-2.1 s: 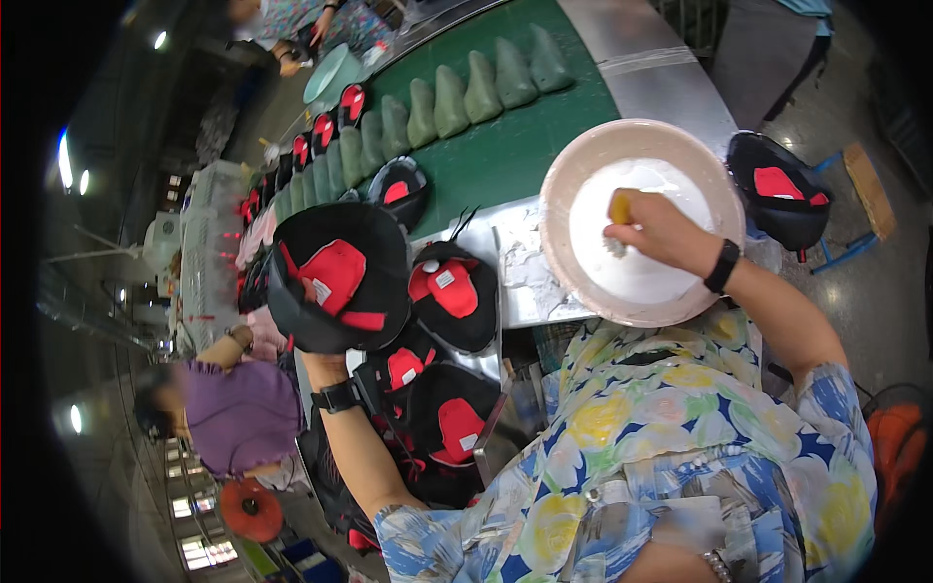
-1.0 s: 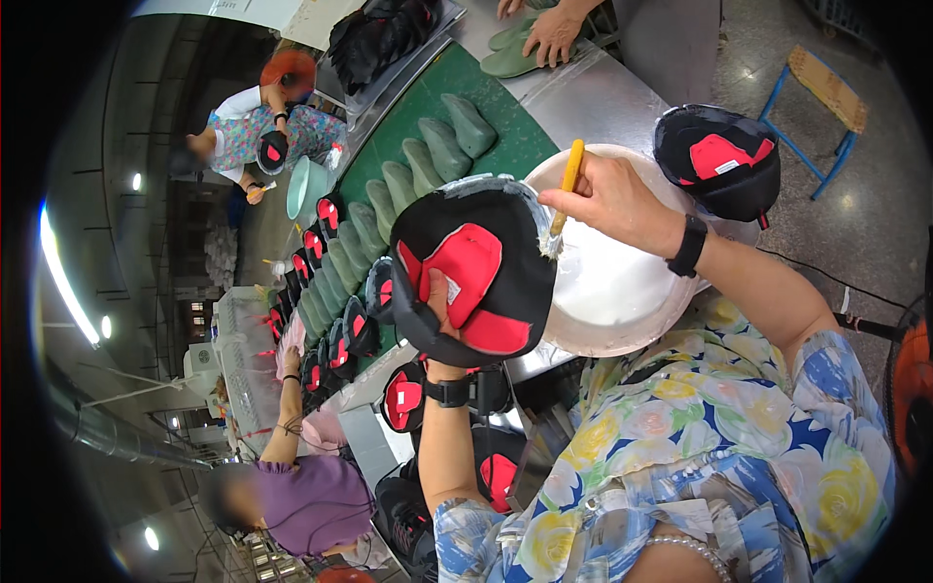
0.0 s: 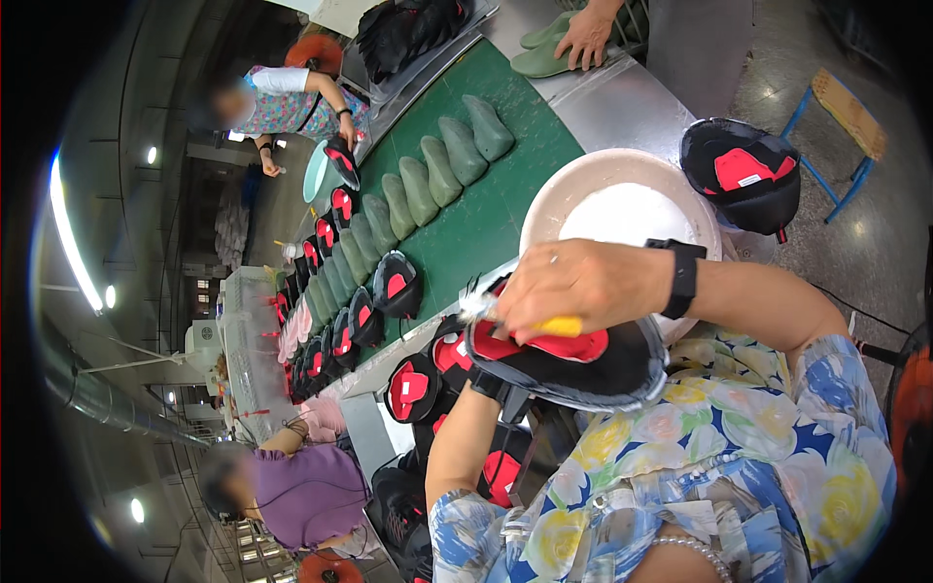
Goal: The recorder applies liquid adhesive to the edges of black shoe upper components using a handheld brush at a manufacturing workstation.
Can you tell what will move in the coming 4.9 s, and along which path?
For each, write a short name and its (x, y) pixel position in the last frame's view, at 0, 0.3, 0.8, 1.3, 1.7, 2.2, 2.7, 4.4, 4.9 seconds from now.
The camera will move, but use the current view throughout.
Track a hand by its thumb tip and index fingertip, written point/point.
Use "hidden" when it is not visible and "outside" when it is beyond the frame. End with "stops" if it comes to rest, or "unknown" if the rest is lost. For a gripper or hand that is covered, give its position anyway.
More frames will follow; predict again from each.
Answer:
yellow-handled glue brush: (522, 316) (532, 246) (540, 231) (603, 228) (622, 239) (599, 254) (639, 244) (599, 214) (603, 218)
black shoe upper with red lining: (569, 347) (558, 319) (545, 320) (428, 264) (415, 273) stops
black shoe upper with red lining: (467, 361) (467, 361) (467, 361) (467, 361) (467, 361) (471, 357) (488, 331) hidden hidden
left hand: (542, 314)/(539, 286) (555, 308)/(543, 274) (515, 294)/(515, 281) (417, 282)/(419, 269) (417, 310)/(404, 305) (462, 348)/(445, 330) (498, 390)/(492, 367) unknown
right hand: (536, 339)/(525, 328) (536, 265)/(539, 247) (541, 250)/(549, 230) (599, 228)/(604, 218) (618, 239)/(626, 231) (593, 261)/(602, 252) (634, 246)/(643, 237) (586, 208)/(605, 207) (594, 223)/(600, 211)

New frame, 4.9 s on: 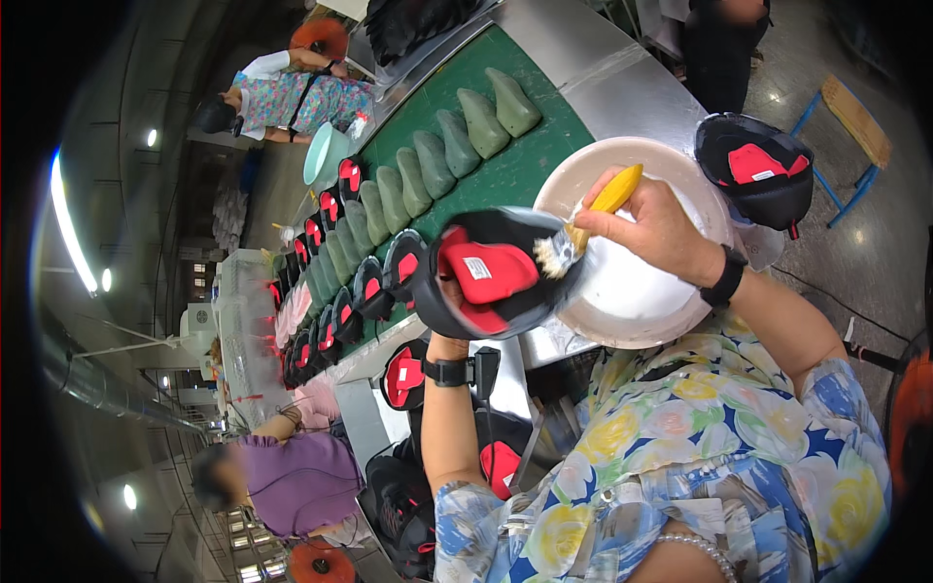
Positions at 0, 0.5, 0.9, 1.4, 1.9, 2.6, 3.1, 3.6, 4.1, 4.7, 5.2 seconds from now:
yellow-handled glue brush: (588, 222) (527, 258) (576, 194) (565, 211) (627, 201) (665, 214) (615, 236) (624, 270) (599, 163) (625, 186) (634, 194)
black shoe upper with red lining: hidden hidden hidden hidden (459, 244) (435, 243) stops
black shoe upper with red lining: (405, 375) (405, 375) (405, 375) (405, 375) (405, 375) (434, 357) (452, 327) (515, 340) hidden hidden hidden
right hand: (577, 226)/(585, 214) (531, 277)/(528, 263) (567, 218)/(574, 199) (568, 235)/(578, 215) (624, 199)/(630, 190) (664, 214)/(669, 210) (612, 239)/(622, 230) (633, 290)/(632, 276) (592, 185)/(602, 168) (615, 179)/(631, 180) (625, 194)/(633, 187)

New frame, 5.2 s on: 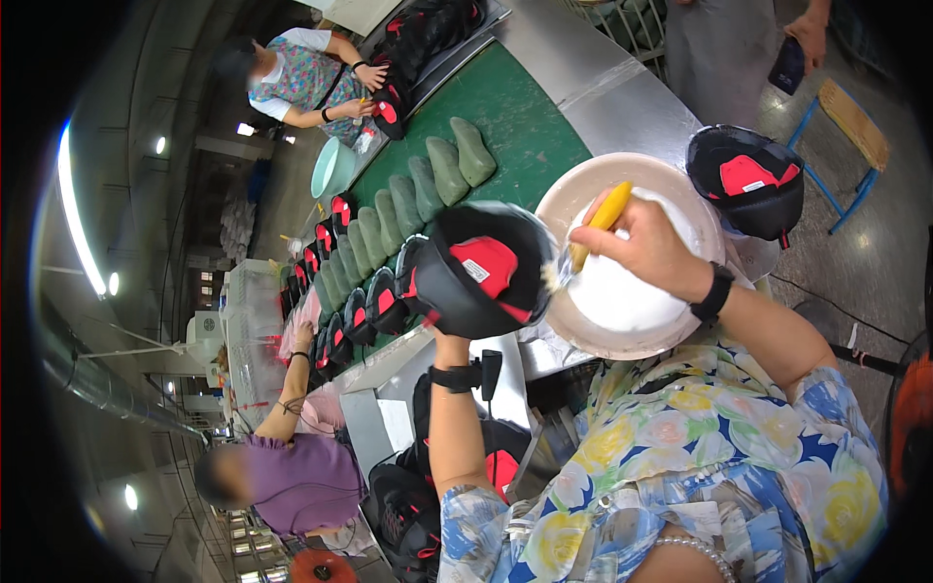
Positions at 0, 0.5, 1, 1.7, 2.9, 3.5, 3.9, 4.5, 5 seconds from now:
yellow-handled glue brush: (588, 236) (525, 301) (581, 230) (576, 244) (618, 184) (672, 238) (664, 240) (655, 269) (600, 261)
black shoe upper with red lining: (437, 413) (437, 413) (437, 413) (437, 413) (437, 413) (437, 413) (453, 396) (509, 339) (520, 340)
right hand: (576, 238)/(589, 227) (531, 318)/(523, 307) (572, 251)/(579, 234) (579, 267)/(583, 250) (611, 196)/(617, 184) (673, 235)/(676, 229) (665, 236)/(663, 230) (654, 269)/(656, 261) (599, 270)/(604, 258)

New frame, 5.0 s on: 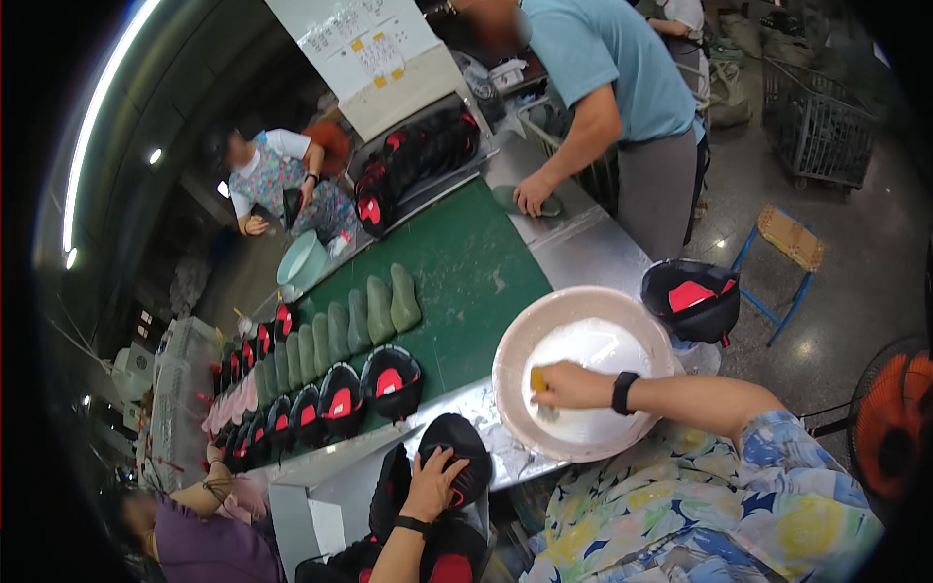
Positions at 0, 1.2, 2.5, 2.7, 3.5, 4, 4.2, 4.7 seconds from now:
yellow-handled glue brush: (541, 391) (570, 334) (563, 351) (542, 353) (573, 354) (605, 347) (613, 335) (563, 355)
black shoe upper with red lining: (453, 459) (505, 371) (535, 425) (543, 433) (406, 375) (405, 347) stops
black shoe upper with red lining: (391, 488) (391, 488) (391, 488) (391, 488) (391, 488) (391, 488) (390, 489) (413, 434)
left hand: (446, 486)/(463, 460) (440, 401)/(424, 380) (481, 408)/(482, 388) (477, 416)/(482, 391) (401, 395)/(388, 383) (389, 399)/(389, 388) (368, 483)/(343, 476) (405, 482)/(381, 452)
right hand: (539, 400)/(544, 389) (561, 329)/(578, 328) (556, 365)/(560, 354) (541, 370)/(549, 349) (577, 351)/(581, 342) (603, 341)/(606, 339) (610, 331)/(613, 329) (557, 356)/(564, 351)

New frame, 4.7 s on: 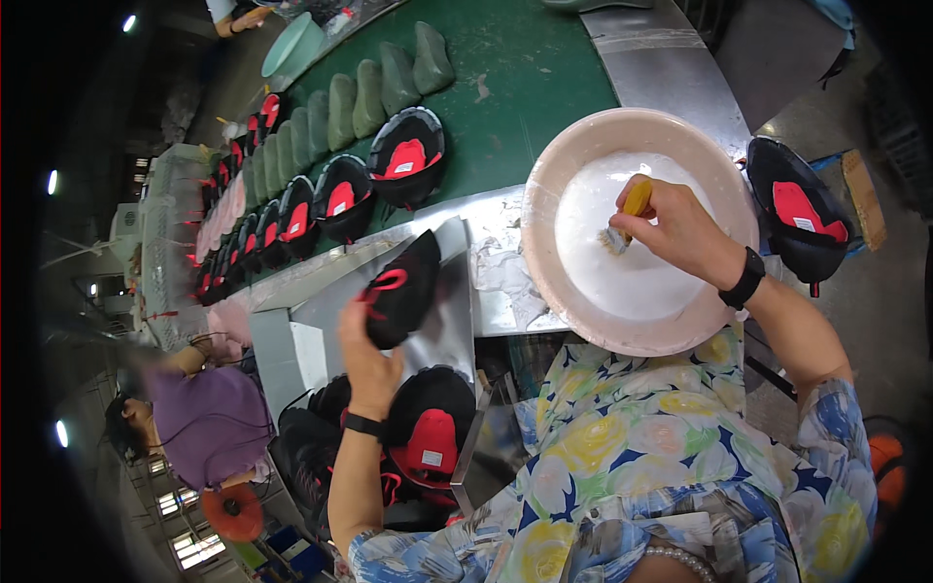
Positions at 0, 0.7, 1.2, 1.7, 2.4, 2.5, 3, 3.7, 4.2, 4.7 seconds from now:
yellow-handled glue brush: (627, 217) (663, 220) (679, 151) (669, 204) (695, 208) (676, 249) (646, 225) (699, 244) (682, 216) (707, 258)
black shoe upper with red lining: (401, 289) (417, 272) (526, 267) (578, 246) (571, 317) (588, 364) (604, 340) (519, 260) (476, 234) (432, 135)
left hand: (389, 338)/(359, 305) (378, 265)/(377, 238) (403, 248)/(383, 204) (484, 231)/(432, 192) (444, 249)/(400, 205) (472, 273)/(433, 231) (496, 282)/(466, 246) (444, 267)/(427, 240) (421, 249)/(412, 227) (418, 179)/(389, 173)
right hand: (620, 218)/(629, 211) (652, 233)/(660, 219) (667, 172)/(683, 152) (664, 192)/(671, 196) (683, 227)/(688, 205) (666, 278)/(676, 250) (636, 243)/(644, 223) (683, 268)/(695, 251) (676, 228)/(688, 220) (701, 262)/(708, 252)

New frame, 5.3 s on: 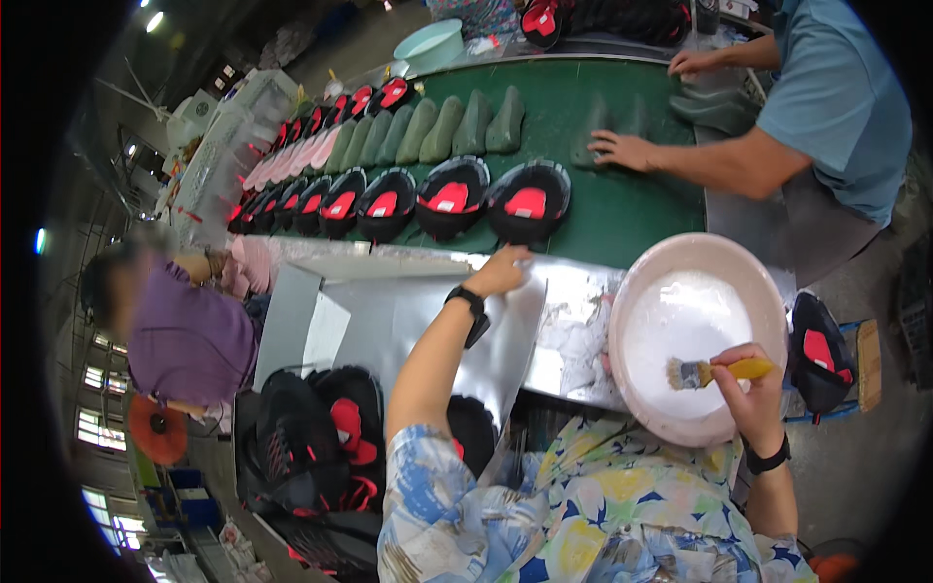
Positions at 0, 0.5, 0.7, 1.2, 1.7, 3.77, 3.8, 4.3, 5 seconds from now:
yellow-handled glue brush: (717, 373) (740, 373) (726, 376) (741, 365) (663, 350) (707, 343) (704, 329) (739, 308) (717, 353)
black shoe upper with red lining: (469, 433) (444, 445) (434, 388) (525, 333) (495, 300) (630, 392) (631, 387) (613, 361) (567, 271)
left hand: (520, 271)/(527, 258) (435, 407)/(437, 382) (410, 358)/(405, 345) (455, 334)/(491, 290) (469, 304)/(474, 266) (638, 333)/(649, 307) (639, 328)/(648, 303) (596, 296)/(598, 263) (521, 257)/(496, 223)
right hand: (718, 370)/(722, 363) (743, 369)/(746, 364) (727, 373)/(730, 368) (736, 361)/(743, 357) (658, 365)/(665, 351) (692, 373)/(702, 351) (693, 357)/(703, 337) (736, 324)/(750, 307) (711, 363)/(720, 351)

